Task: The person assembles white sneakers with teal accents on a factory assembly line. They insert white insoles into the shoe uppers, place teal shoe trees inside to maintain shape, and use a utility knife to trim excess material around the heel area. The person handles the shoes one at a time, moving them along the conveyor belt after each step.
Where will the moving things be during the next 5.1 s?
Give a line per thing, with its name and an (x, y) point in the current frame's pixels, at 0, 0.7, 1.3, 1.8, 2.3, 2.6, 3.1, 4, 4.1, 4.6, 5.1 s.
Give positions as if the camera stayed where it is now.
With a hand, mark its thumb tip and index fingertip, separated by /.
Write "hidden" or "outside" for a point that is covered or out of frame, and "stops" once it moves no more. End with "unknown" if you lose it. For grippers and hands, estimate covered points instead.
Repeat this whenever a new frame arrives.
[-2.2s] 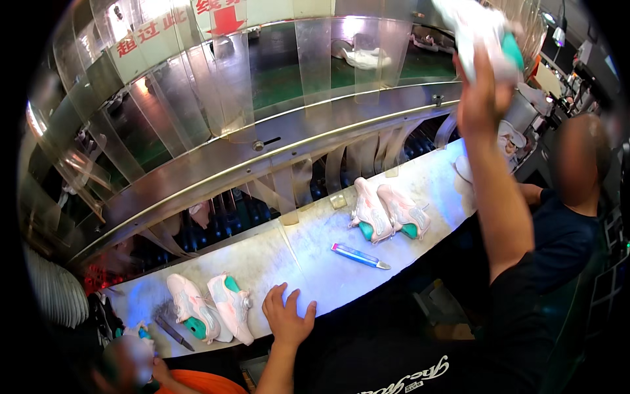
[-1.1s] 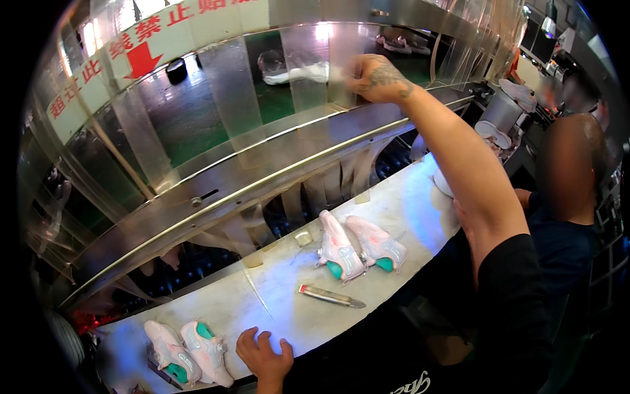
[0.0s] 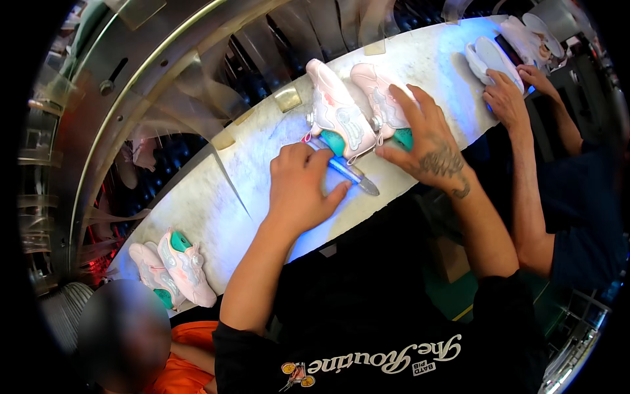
pink-white shoe upper on teal last: (338, 110) (333, 120) (229, 260) (203, 251) (200, 245) (199, 266) (240, 233) (253, 273) (254, 272) (254, 270) (260, 279)
white shoe sole: hidden hidden (100, 14) (290, 210) (287, 213) (286, 219) (290, 213) (294, 229) stops
left hand: (342, 183)/(327, 155) (354, 172)/(314, 123) (246, 290)/(204, 267) (193, 276)/(182, 250) (208, 262)/(168, 244) (188, 276)/(156, 263) (208, 193)/(213, 202) (237, 236)/(233, 223) (240, 234)/(236, 220) (241, 235)/(234, 229) (266, 242)/(260, 235)
right hand: (384, 148)/(395, 92) (397, 133)/(421, 91) outside (328, 250)/(315, 248) (322, 258)/(318, 252) (329, 248)/(324, 233) (315, 210)/(287, 198) (305, 224)/(295, 215) (304, 224)/(293, 214) (307, 227)/(301, 222) (307, 225)/(296, 222)

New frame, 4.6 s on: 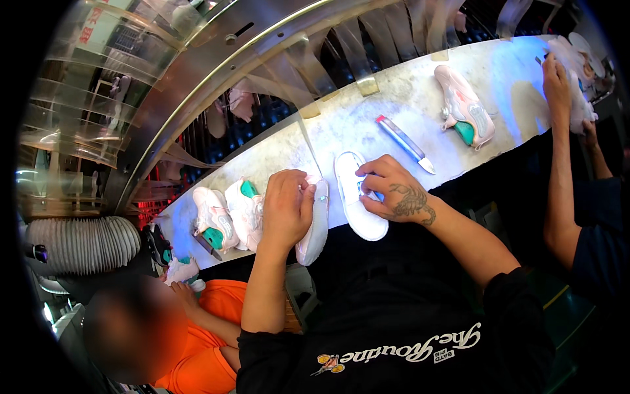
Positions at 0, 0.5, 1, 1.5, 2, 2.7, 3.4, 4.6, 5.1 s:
pink-white shoe upper on teal last: (314, 223) (316, 234) (313, 242) (314, 245) (314, 250) (314, 251) (311, 251) (316, 228) (314, 246)
white shoe sole: (359, 196) (362, 196) (348, 204) stops
left hand: (311, 190)/(307, 182) (331, 202)/(328, 195) (336, 201)/(331, 196) (332, 202)/(329, 196) (332, 202)/(334, 195) (336, 201)/(335, 194) (334, 200)/(337, 193) (322, 217)/(320, 210) (337, 198)/(335, 191)
right hand: (370, 197)/(367, 190) (370, 196)/(362, 190) (346, 198)/(345, 190) (348, 199)/(345, 191) (349, 200)/(348, 194) (350, 200)/(351, 198) (350, 196)/(350, 193) (359, 207)/(356, 200) (351, 196)/(350, 189)

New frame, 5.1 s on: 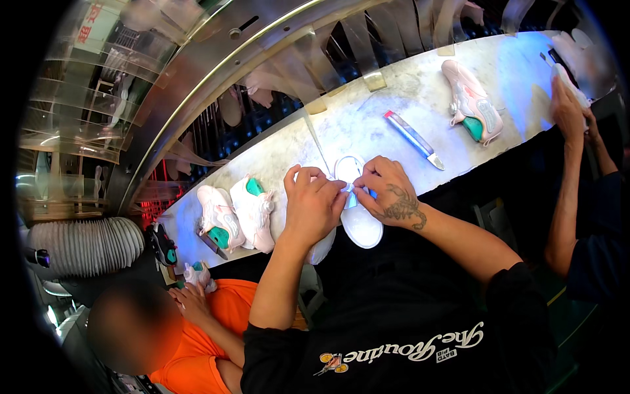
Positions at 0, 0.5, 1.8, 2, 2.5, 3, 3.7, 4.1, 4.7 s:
pink-white shoe upper on teal last: (322, 244) (320, 244) (322, 247) (323, 248) (319, 225) (352, 237) (359, 243) (358, 243) (359, 227)
white shoe sole: (357, 203) (358, 203) (357, 205) (358, 203) (356, 231) (371, 278) (374, 282) (375, 282) (368, 270)
left hand: (344, 195)/(343, 188) (343, 193)/(344, 186) (343, 190)/(344, 186) (340, 190)/(334, 182) (318, 259)/(298, 246) (358, 284)/(345, 260) (373, 289)/(358, 283) (372, 289)/(356, 284) (388, 273)/(360, 255)
right hand: (358, 193)/(358, 186) (357, 196)/(356, 188) (355, 192)/(357, 189) (357, 193)/(357, 178) (359, 274)/(354, 261) (380, 272)/(378, 264) (377, 283)/(383, 276) (374, 286)/(383, 280) (379, 266)/(365, 238)

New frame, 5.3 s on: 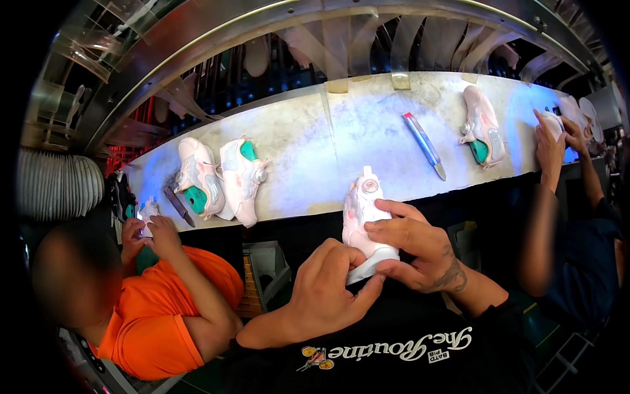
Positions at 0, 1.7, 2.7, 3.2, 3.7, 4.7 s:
pink-white shoe upper on teal last: (367, 219) (380, 213) (388, 209) (386, 209) (400, 212) (347, 216)
white shoe sole: (372, 264) (391, 250) (400, 240) (398, 241) (406, 246) (343, 253)
left hand: (377, 274)/(360, 265) (388, 258)/(367, 243) (398, 245)/(375, 235) (386, 247)/(368, 234) (393, 240)/(382, 236) (329, 255)/(340, 222)
right hand: (376, 270)/(373, 234) (403, 261)/(397, 239) (401, 251)/(411, 228) (402, 252)/(406, 231) (412, 255)/(417, 201) (352, 272)/(359, 236)

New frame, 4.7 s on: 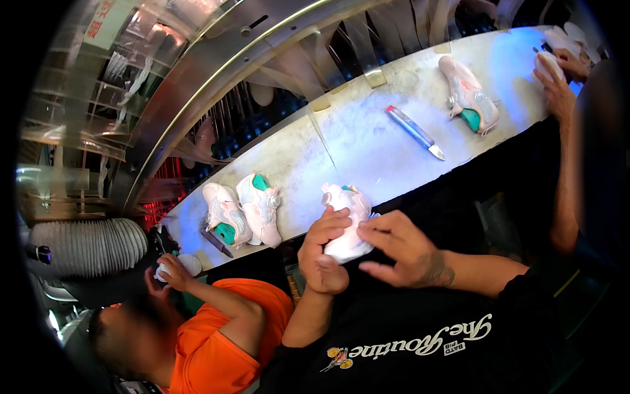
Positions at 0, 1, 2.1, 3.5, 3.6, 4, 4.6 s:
pink-white shoe upper on teal last: (345, 219) (358, 215) (340, 212) (329, 209) (331, 209) stops
white shoe sole: (349, 252) (355, 266) (338, 253) (344, 234) (347, 232) (344, 228) (337, 234)
left hand: (331, 256)/(341, 226) (374, 270)/(361, 247) (359, 252)/(335, 242) (326, 249)/(304, 227) (325, 246)/(303, 223) (325, 241)/(303, 218) (339, 240)/(316, 211)
right hand: (367, 268)/(360, 234) (376, 271)/(375, 252) (356, 254)/(358, 234) (369, 243)/(355, 221) (371, 247)/(359, 220) (370, 238)/(362, 214) (340, 243)/(349, 227)

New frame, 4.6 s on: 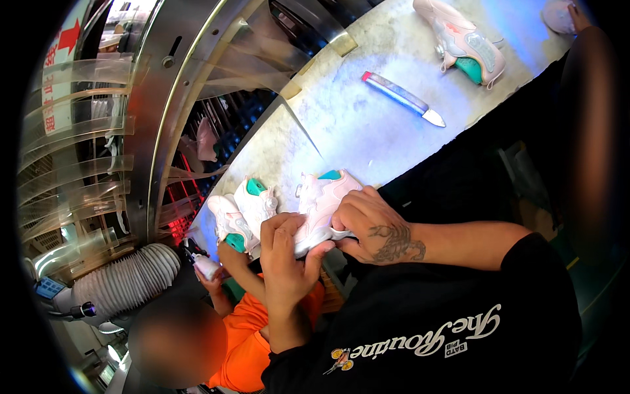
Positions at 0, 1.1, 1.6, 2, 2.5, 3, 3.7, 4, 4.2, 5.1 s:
pink-white shoe upper on teal last: (321, 205) (304, 200) (312, 212) (313, 211) (317, 216) (318, 216) (319, 217) (311, 207) (327, 192) (304, 172)
white shoe sole: (330, 236) (299, 227) (308, 243) (311, 240) (323, 246) (324, 248) (327, 245) (322, 226) (359, 223) (350, 218)
left hand: (334, 242)/(302, 219) (309, 219)/(277, 205) (312, 240)/(279, 225) (311, 239)/(278, 226) (305, 253)/(281, 234) (284, 256)/(288, 237) (314, 247)/(289, 237) (304, 225)/(281, 218) (292, 209)/(298, 197) (363, 228)/(340, 238)
right hand: (338, 242)/(342, 227) (321, 221)/(323, 194) (326, 237)/(328, 213) (328, 237)/(331, 213) (342, 237)/(342, 214) (345, 238)/(343, 215) (342, 237)/(342, 217) (332, 230)/(335, 205) (342, 200)/(330, 164) (280, 169)/(290, 164)

